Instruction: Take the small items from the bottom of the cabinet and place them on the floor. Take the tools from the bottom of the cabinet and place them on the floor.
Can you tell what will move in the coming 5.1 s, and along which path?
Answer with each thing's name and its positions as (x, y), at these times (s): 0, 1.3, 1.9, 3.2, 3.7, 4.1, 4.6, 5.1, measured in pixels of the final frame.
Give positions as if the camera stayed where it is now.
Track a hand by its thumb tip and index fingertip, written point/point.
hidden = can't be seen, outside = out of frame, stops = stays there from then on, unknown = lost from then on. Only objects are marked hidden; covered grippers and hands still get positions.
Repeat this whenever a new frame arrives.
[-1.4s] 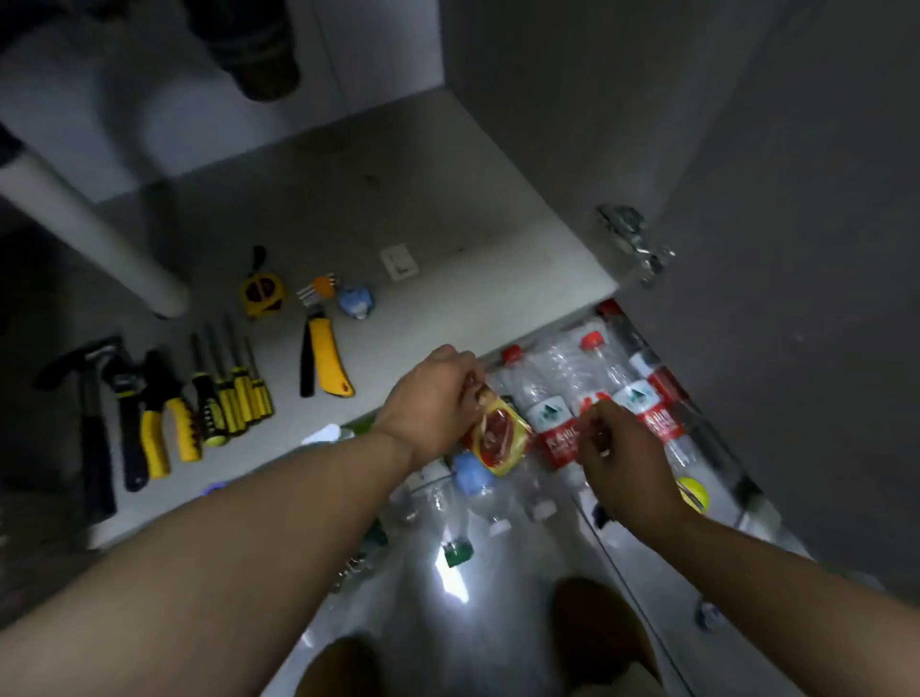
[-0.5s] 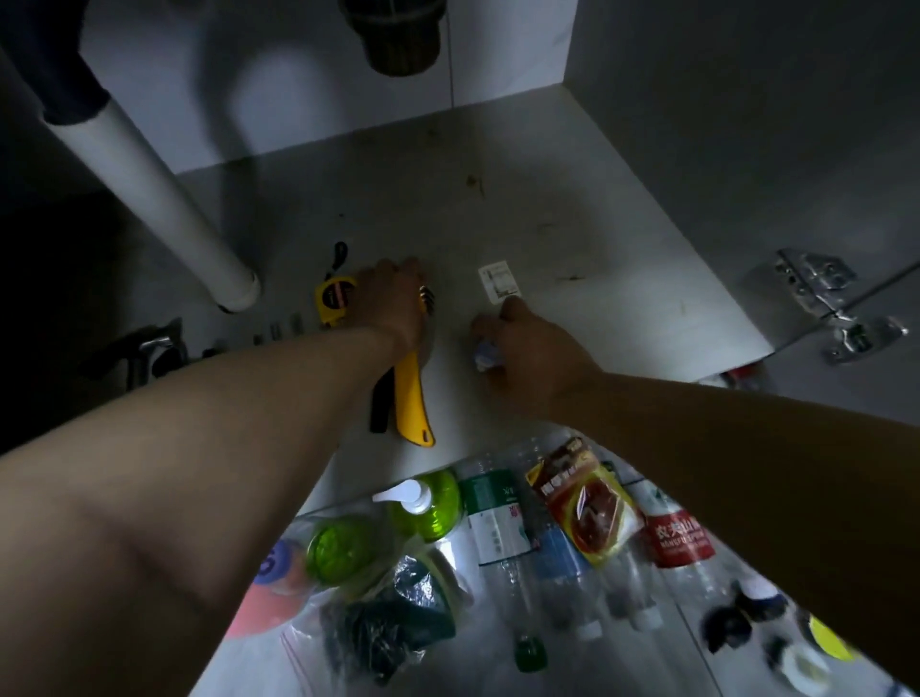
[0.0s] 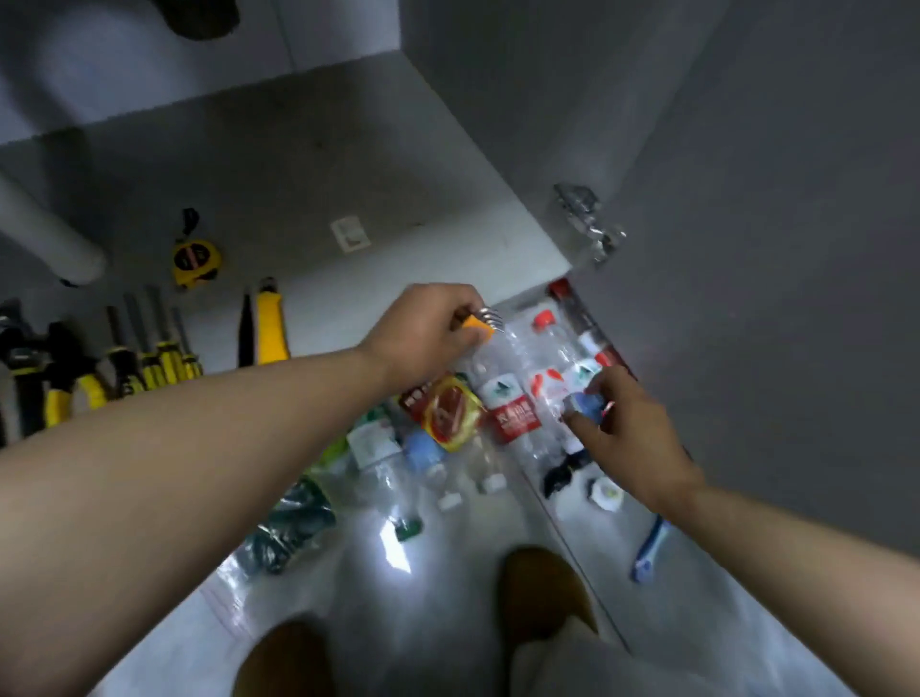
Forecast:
hex key set in orange holder: (480, 320) (575, 521) hidden (567, 508) stops
small blue tape roll: (585, 407) (640, 515) stops
yellow utility knife: (270, 325) (270, 325) (270, 325) (466, 386) (589, 549) (594, 555) (600, 563) (607, 573)
yellow tape measure: (194, 260) (194, 260) (194, 260) (292, 258) (522, 489) (530, 522) (521, 509) (502, 505)
left hand: (477, 331)/(476, 322) (505, 475)/(523, 471) (444, 419)/(465, 426) (319, 289)/(310, 244) (519, 521)/(541, 466) (524, 550)/(546, 500) (422, 529)/(439, 511) (428, 457)/(454, 388)
right hand: (563, 409)/(585, 399) (589, 524)/(582, 528) (533, 483)/(534, 495) (489, 427)/(495, 398) (614, 583)/(604, 544) (520, 512)/(520, 493) (525, 525)/(519, 488) (496, 475)/(510, 445)

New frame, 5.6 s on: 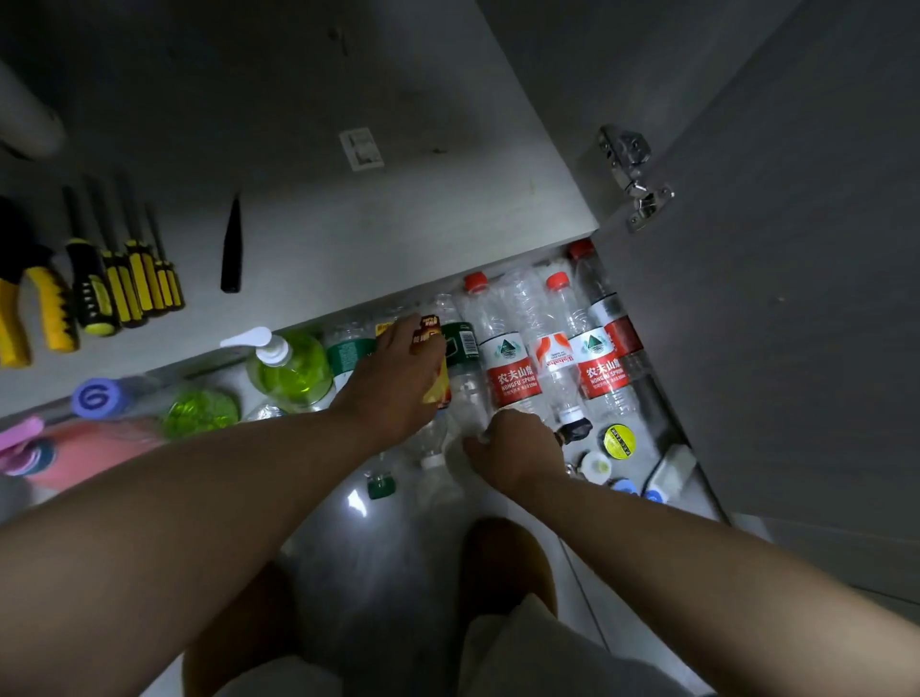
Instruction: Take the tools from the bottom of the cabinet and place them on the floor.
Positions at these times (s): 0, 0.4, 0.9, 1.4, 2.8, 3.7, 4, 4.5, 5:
red and yellow battery package: (428, 362) (426, 358) (418, 364) (381, 378) (374, 374) (497, 347) (557, 298) (544, 285) (548, 283)
clear bottle with dark green label: (460, 352) (520, 332) (584, 318) (592, 308) stops
clear bottle with blue label: (428, 438) (428, 438) (428, 438) (426, 397) (545, 361) stops
green-capped bottle with green and white label: (351, 362) (351, 362) (351, 362) (351, 362) (404, 392) (459, 375) (460, 353) (462, 353) (449, 376)
left hand: (437, 410)/(439, 353) (436, 410)/(427, 346) (425, 412)/(417, 357) (393, 420)/(383, 359) (399, 419)/(379, 351) (481, 414)/(469, 329) (476, 417)/(469, 372) (458, 417)/(448, 351) (302, 348)/(332, 332)
right hand: (468, 436)/(489, 440) (586, 407)/(600, 405) (603, 396)/(647, 395) (420, 429)/(447, 399) (385, 433)/(422, 399) (504, 370)/(503, 368) (584, 329)/(600, 323) (531, 364)/(544, 306) (394, 359)/(354, 307)

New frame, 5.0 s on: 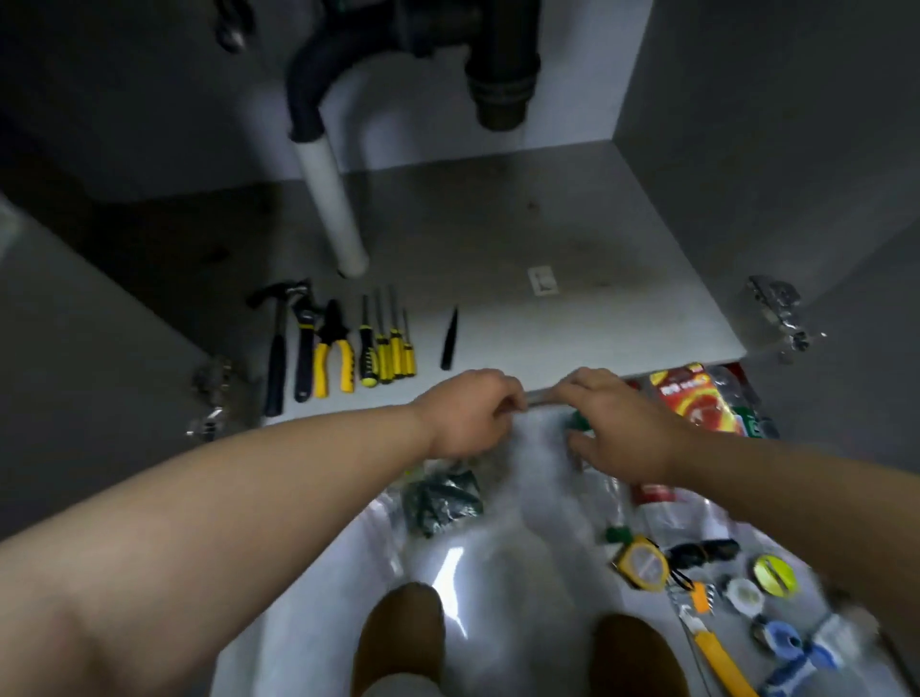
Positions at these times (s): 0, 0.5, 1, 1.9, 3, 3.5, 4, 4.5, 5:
thin black pointed tool: (450, 339) (450, 332) (471, 323) outside outside stops
large black and yellow screwdriver: (367, 352) (367, 352) (369, 333) (600, 537) (554, 460) stops
medium yellow screwdriver: (397, 349) (397, 349) (397, 349) (397, 349) (397, 349) (397, 349) (397, 349) (399, 352) (425, 333)
small yellow screwdriver: (408, 355) (408, 355) (408, 355) (408, 355) (408, 355) (408, 355) (408, 355) (410, 348) (518, 345)
left hand: (506, 414)/(524, 407) (373, 360)/(358, 350) (380, 356)/(364, 359) (586, 563)/(580, 543) (558, 487)/(543, 480) (535, 506)/(551, 487) (377, 340)/(392, 336) (386, 363)/(372, 347) (431, 345)/(425, 330)
right hand: (568, 433)/(542, 391) (444, 358)/(442, 353) (470, 341)/(483, 337) outside (631, 576)/(614, 565) (624, 540)/(605, 537) (467, 369)/(454, 372) (411, 362)/(425, 355) (526, 365)/(531, 362)

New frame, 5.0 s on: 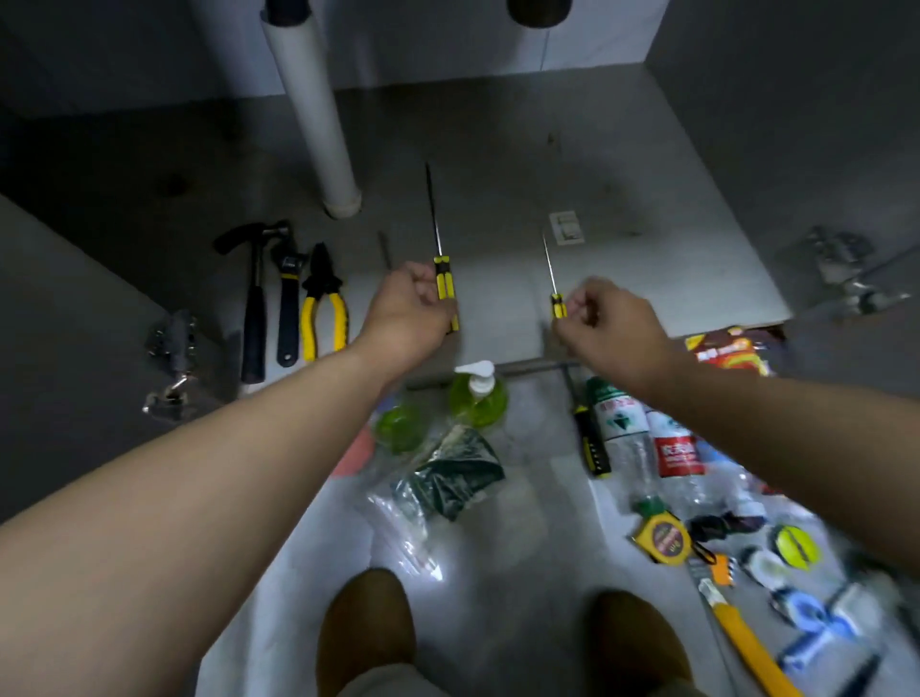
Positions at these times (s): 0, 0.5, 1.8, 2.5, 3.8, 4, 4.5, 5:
medium yellow screwdriver: (385, 251) (385, 251) (385, 251) (385, 251) (392, 286) (415, 269) (588, 432) (551, 452)
medium yellow screwdriver: (444, 285) (569, 484) (572, 419) (562, 450) stops
small yellow screwdriver: (556, 302) (568, 436) (551, 432) stops
clear bag of green sponges: (448, 477) (448, 477) (390, 478) (348, 485) (333, 510) stops
yellow-handled pliers: (322, 299) (322, 299) (322, 299) (322, 299) (322, 270) (326, 270) (451, 296) (523, 464)
left hand: (449, 299)/(442, 281) (562, 503)/(553, 476) (465, 533)/(445, 515) (411, 503)/(435, 473) (351, 326)/(356, 296) (341, 316)/(352, 294) (475, 347)/(470, 305) (526, 537)/(541, 487)
right hand: (565, 326)/(571, 323) (579, 445)/(586, 444) (586, 467)/(574, 428) (505, 498)/(498, 485) (414, 319)/(407, 308) (447, 308)/(437, 293) (589, 472)/(585, 474) (541, 478)/(535, 467)

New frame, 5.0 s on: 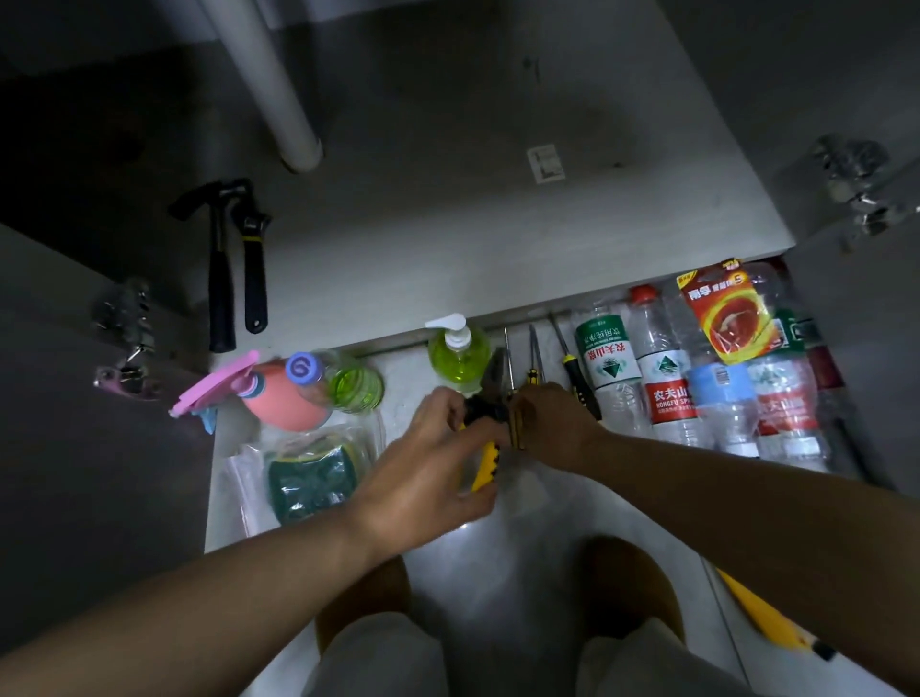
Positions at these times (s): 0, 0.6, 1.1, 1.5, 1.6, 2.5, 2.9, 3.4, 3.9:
medium yellow screwdriver: (513, 402) (450, 378) stops
yellow-handled pliers: (489, 417) (547, 433) (510, 421) (480, 410) (489, 406) (502, 414) stops
green pump soap bottle: (459, 355) (457, 350) (410, 364) (398, 366) (395, 365) (385, 359) stops
black adjustable wrench: (253, 269) (253, 269) (253, 269) (253, 269) (253, 269) (247, 236) (269, 262) (367, 219) (442, 256)
black-handled claw hammer: (218, 269) (218, 269) (218, 269) (218, 269) (218, 269) (218, 269) (218, 269) (218, 269) (216, 243)
left hand: (496, 489)/(509, 438) (460, 419)/(513, 362) (410, 427)/(443, 379) (411, 441)/(420, 362) (411, 439)/(421, 359) (258, 274)/(240, 265) (271, 270)/(246, 257) (352, 207)/(367, 228) (232, 274)/(195, 259)
right hand: (520, 430)/(515, 419) (533, 443)/(531, 442) (501, 429)/(504, 436) (485, 403)/(491, 411) (496, 402)/(502, 407) (438, 272)/(426, 267) (380, 269)/(356, 261) (362, 231)/(353, 218) (446, 272)/(429, 251)

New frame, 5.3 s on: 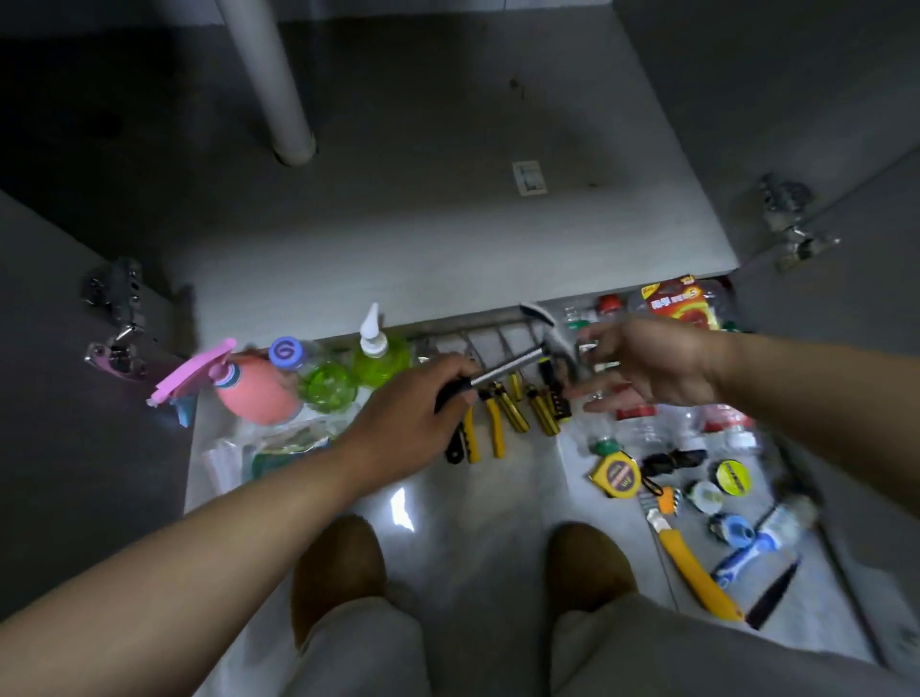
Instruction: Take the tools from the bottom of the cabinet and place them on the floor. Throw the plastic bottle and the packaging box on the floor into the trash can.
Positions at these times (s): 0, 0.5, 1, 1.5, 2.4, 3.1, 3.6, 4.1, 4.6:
red and yellow battery package: (681, 305) (681, 305) (681, 305) (681, 305) (537, 344) (691, 309) outside outside outside
clear bottle with blue label: (675, 385) (675, 385) (675, 385) (675, 385) (680, 379) (827, 446) outside outside outside
black-handled claw hammer: (482, 377) (483, 494) (498, 479) (484, 485) (484, 485) (484, 485) hidden hidden hidden
left hand: (476, 391)/(484, 384) (483, 503)/(497, 495) (509, 471)/(530, 468) (599, 385)/(619, 368) (601, 336)/(583, 327) (883, 354)/(836, 329) unknown
right hand: (598, 354)/(565, 351) (596, 443)/(591, 455) (659, 481)/(643, 471) (699, 355)/(752, 323) (666, 386)/(708, 358) (821, 469)/(848, 434) unknown

